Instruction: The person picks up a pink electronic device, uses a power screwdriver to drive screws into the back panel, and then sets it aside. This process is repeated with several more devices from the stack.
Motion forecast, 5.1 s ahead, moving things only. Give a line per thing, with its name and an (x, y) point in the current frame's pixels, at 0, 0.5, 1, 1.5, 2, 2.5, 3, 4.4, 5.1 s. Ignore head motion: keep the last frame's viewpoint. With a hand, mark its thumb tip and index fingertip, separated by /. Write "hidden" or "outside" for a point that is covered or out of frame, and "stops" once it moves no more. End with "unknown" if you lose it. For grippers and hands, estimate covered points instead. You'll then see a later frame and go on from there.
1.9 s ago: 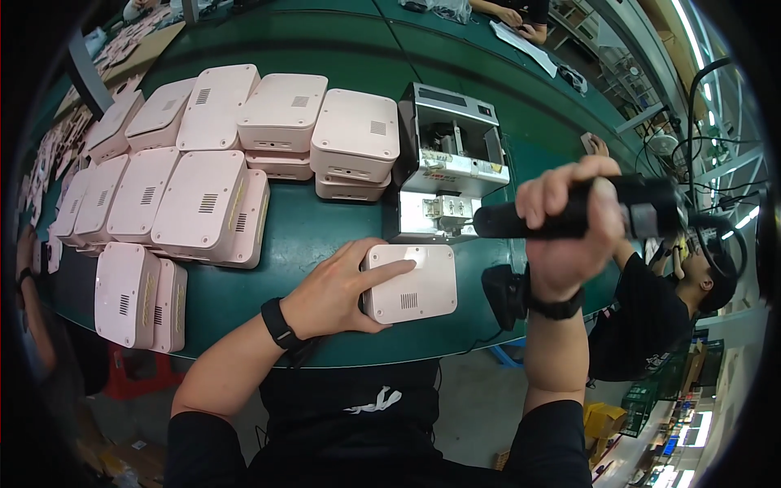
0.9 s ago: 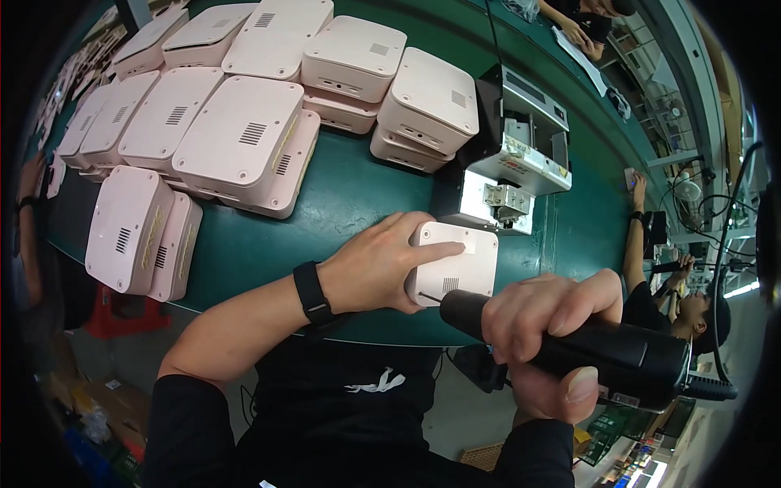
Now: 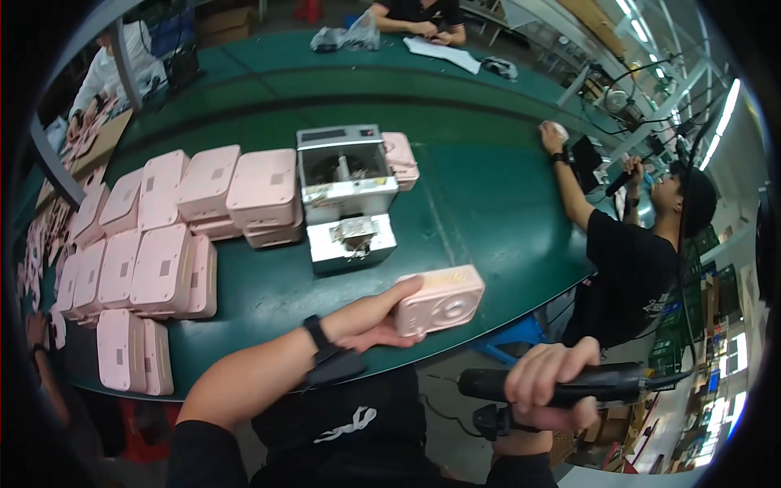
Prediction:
black power screwdriver: (555, 384) (535, 351) (471, 300) (478, 306) (431, 170) (440, 219) (427, 236) (415, 212) (409, 210)
pink electronic device: (438, 301) (514, 211) (514, 211) (514, 211) hidden hidden hidden hidden hidden
pink electronic device: (120, 349) (120, 349) (119, 352) (319, 329) (333, 306) (327, 305) (328, 306) hidden (334, 307)
left hand: (421, 279)/(431, 296) (389, 319)/(380, 285) (151, 383)/(110, 361) (308, 369)/(312, 321) (319, 348)/(324, 289) stops
right hand: (593, 408)/(575, 376) (553, 353)/(536, 328) (473, 288)/(468, 271) (480, 291)/(476, 278) (429, 129)/(413, 131) (446, 187)/(430, 184) (425, 220)/(418, 210) (413, 212)/(404, 204) (420, 173)/(395, 172)

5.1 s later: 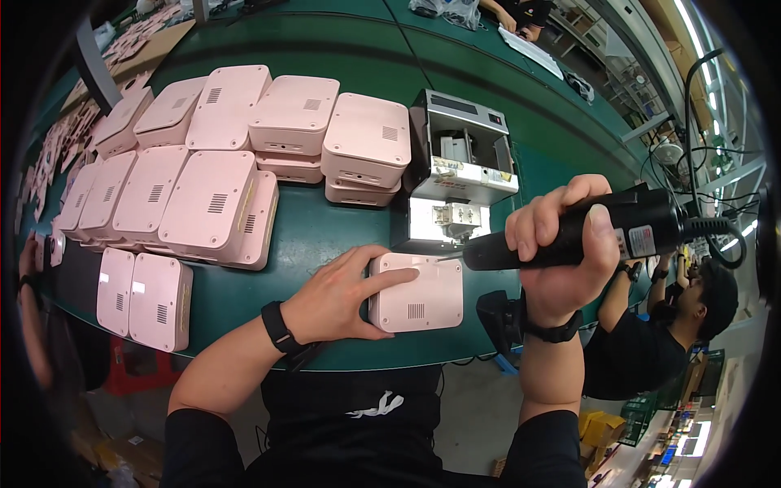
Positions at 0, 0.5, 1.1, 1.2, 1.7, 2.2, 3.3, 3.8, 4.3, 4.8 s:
black power screwdriver: (574, 233) (544, 236) (540, 218) (540, 221) (577, 204) (552, 246) (581, 254) (582, 214) (556, 324) (500, 356)
pink electronic device: (416, 293) (415, 292) (417, 293) (416, 291) (449, 293) (448, 291) (436, 293) stops
left hand: (384, 330)/(416, 273) (384, 331)/(418, 274) (386, 331)/(416, 275) (386, 331)/(416, 275) (420, 328)/(453, 275) (420, 326)/(454, 274) (405, 326)/(438, 274) (405, 325)/(439, 273) (404, 324)/(437, 271) (409, 320)/(438, 273)
right hand: (599, 206)/(568, 190) (561, 221)/(535, 204) (539, 204)/(517, 190) (542, 207)/(520, 193) (605, 182)/(578, 168) (571, 231)/(543, 209) (612, 225)/(576, 210) (618, 183)/(590, 167) (627, 318)/(578, 280) (512, 402)/(512, 318)

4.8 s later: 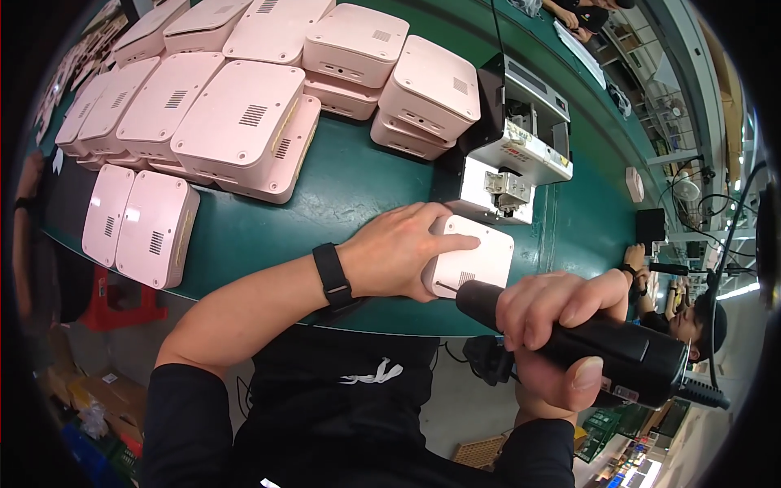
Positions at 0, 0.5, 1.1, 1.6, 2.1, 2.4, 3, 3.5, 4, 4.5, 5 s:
black power screwdriver: (574, 338) (642, 234) (622, 323) (600, 338) (602, 333) (647, 233) (624, 327) (609, 323) (625, 348) (588, 412) (575, 375)
pink electronic device: (470, 260) (474, 260) (478, 257) (479, 263) (481, 262) (483, 262) (483, 260) (489, 264) (530, 292) (566, 277) (639, 262)
right hand: (589, 386)/(583, 301) (681, 228)/(654, 198) (656, 332)/(636, 290) (618, 358)/(604, 310) (619, 349)/(606, 301) (681, 226)/(656, 198) (655, 331)/(641, 300) (630, 323)/(612, 300) (653, 356)/(643, 332) (606, 415)/(599, 397) (598, 372)/(589, 357)

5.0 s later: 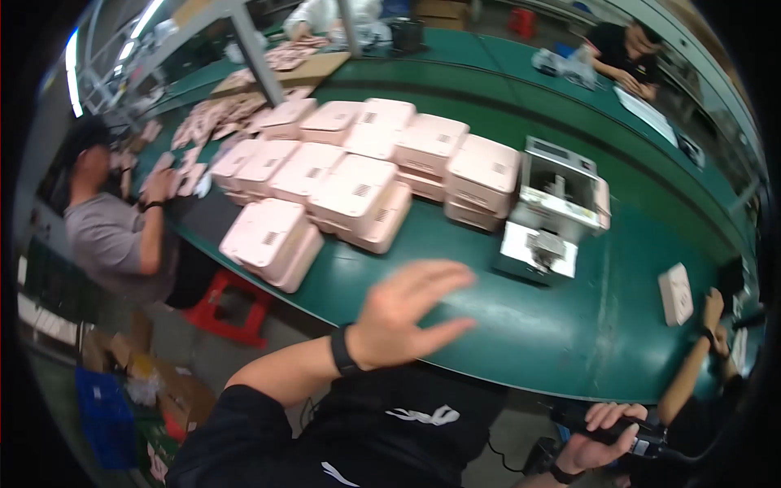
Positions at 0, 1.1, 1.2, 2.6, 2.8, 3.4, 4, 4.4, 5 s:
black power screwdriver: (610, 428) (638, 247) (634, 242) (602, 255) (605, 256) (610, 217) (583, 240) (605, 247) (546, 224)
pink electronic device: (264, 234) (490, 310) (489, 309) (485, 299) (485, 298) (488, 304) hidden hidden (487, 302)
left hand: (459, 322)/(460, 276) (456, 338)/(494, 294) (454, 337)/(491, 292) (450, 327)/(486, 282) (450, 327)/(486, 282) (452, 333)/(493, 287) unknown
right hand: (635, 423)/(628, 408) (658, 227)/(643, 217) (652, 216)/(637, 207) (604, 240)/(595, 235) (609, 239)/(600, 233) (623, 191)/(605, 186) (591, 221)/(577, 216) (625, 221)/(608, 209) (563, 205)/(547, 194)

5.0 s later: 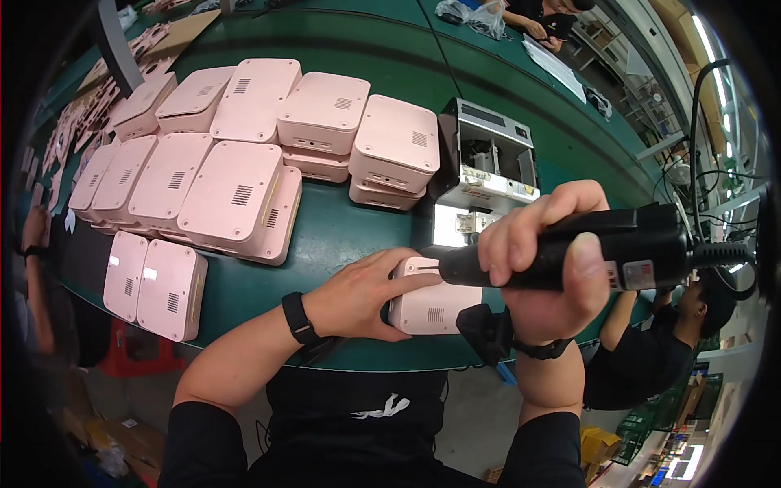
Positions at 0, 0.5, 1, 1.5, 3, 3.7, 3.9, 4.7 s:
black power screwdriver: (566, 255) (533, 254) (601, 233) (598, 325) (562, 341) (599, 234) (581, 316) (584, 262)
right hand: (601, 244)/(558, 208) (523, 249)/(505, 215) (631, 208)/(604, 191) (633, 318)/(607, 290) (577, 353)/(559, 306) (620, 213)/(595, 195) (628, 301)/(590, 268) (626, 236)/(590, 219)

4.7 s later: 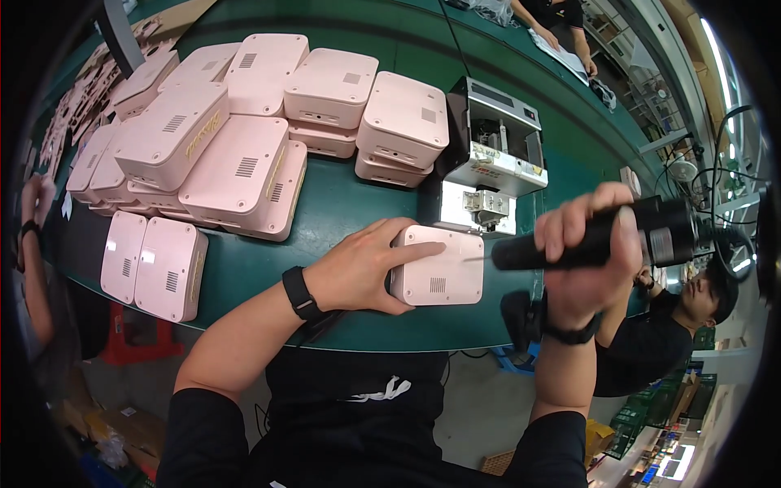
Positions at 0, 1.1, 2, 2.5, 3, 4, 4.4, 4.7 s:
black power screwdriver: (596, 240) (620, 351) (621, 353) (616, 341) (616, 339) (619, 403) (609, 359) (571, 304)
pink electronic device: (438, 266) (460, 280) (584, 324) (584, 318) (580, 320) (605, 272) (650, 256) (650, 256)
left hand: (404, 301)/(443, 248) (405, 307)/(439, 249) (432, 324)/(478, 277) (430, 322)/(478, 276) (428, 322)/(475, 276) (564, 236)/(546, 265) (417, 324)/(412, 270) (194, 307)/(143, 276)
right hand: (637, 216)/(602, 198) (677, 389)/(647, 326) (632, 357)/(617, 331) (612, 336)/(601, 313) (607, 339)/(597, 313) (640, 412)/(625, 390) (636, 366)/(624, 339) (604, 300)/(589, 275)

